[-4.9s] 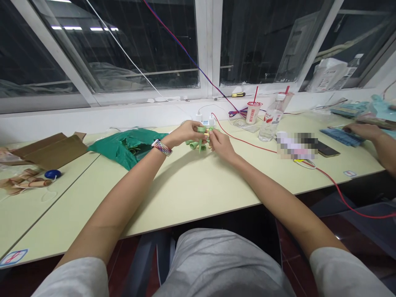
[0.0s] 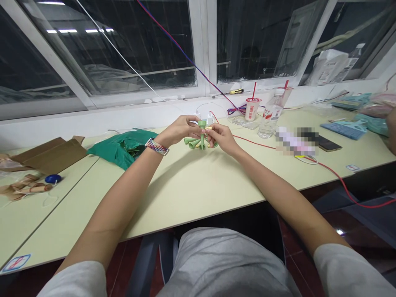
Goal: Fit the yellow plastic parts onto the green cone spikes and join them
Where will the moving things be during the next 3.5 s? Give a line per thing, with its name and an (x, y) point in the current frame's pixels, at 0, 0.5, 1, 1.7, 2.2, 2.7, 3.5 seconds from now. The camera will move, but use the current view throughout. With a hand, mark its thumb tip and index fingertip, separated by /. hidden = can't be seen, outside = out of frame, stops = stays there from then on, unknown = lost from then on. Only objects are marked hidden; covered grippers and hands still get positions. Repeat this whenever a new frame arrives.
green plastic cone spike: (202, 132) (202, 115) (200, 127) (200, 136) (201, 138) (201, 138) (198, 140)
small yellow plastic part: (208, 129) (210, 115) (208, 125) (207, 137) stops
left hand: (208, 133)/(203, 127) (215, 125)/(206, 112) (214, 131)/(207, 125) (209, 141)/(206, 137) (209, 140)/(207, 137) (209, 142)/(206, 137) (205, 139)/(203, 139)
right hand: (205, 128)/(209, 134) (214, 115)/(214, 128) (208, 126)/(213, 135) (207, 139)/(211, 144) (203, 138)/(209, 139) (203, 140)/(209, 138) (216, 136)/(212, 140)

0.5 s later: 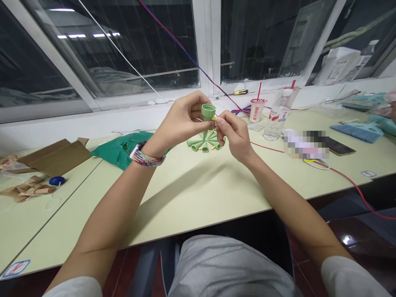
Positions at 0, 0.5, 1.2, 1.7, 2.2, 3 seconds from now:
green plastic cone spike: (207, 118) (205, 130) (205, 139) (205, 141) (206, 141) (202, 143)
small yellow plastic part: (215, 118) (213, 128) (211, 140) stops
left hand: (221, 128)/(211, 115) (219, 135)/(211, 128) (214, 144)/(211, 140) (213, 143)/(211, 139) (213, 145)/(211, 140) (210, 142)/(207, 141)
right hand: (220, 118)/(219, 131) (213, 130)/(218, 138) (212, 142)/(215, 147) (208, 141)/(214, 141) (208, 143)/(214, 141) (221, 139)/(216, 143)

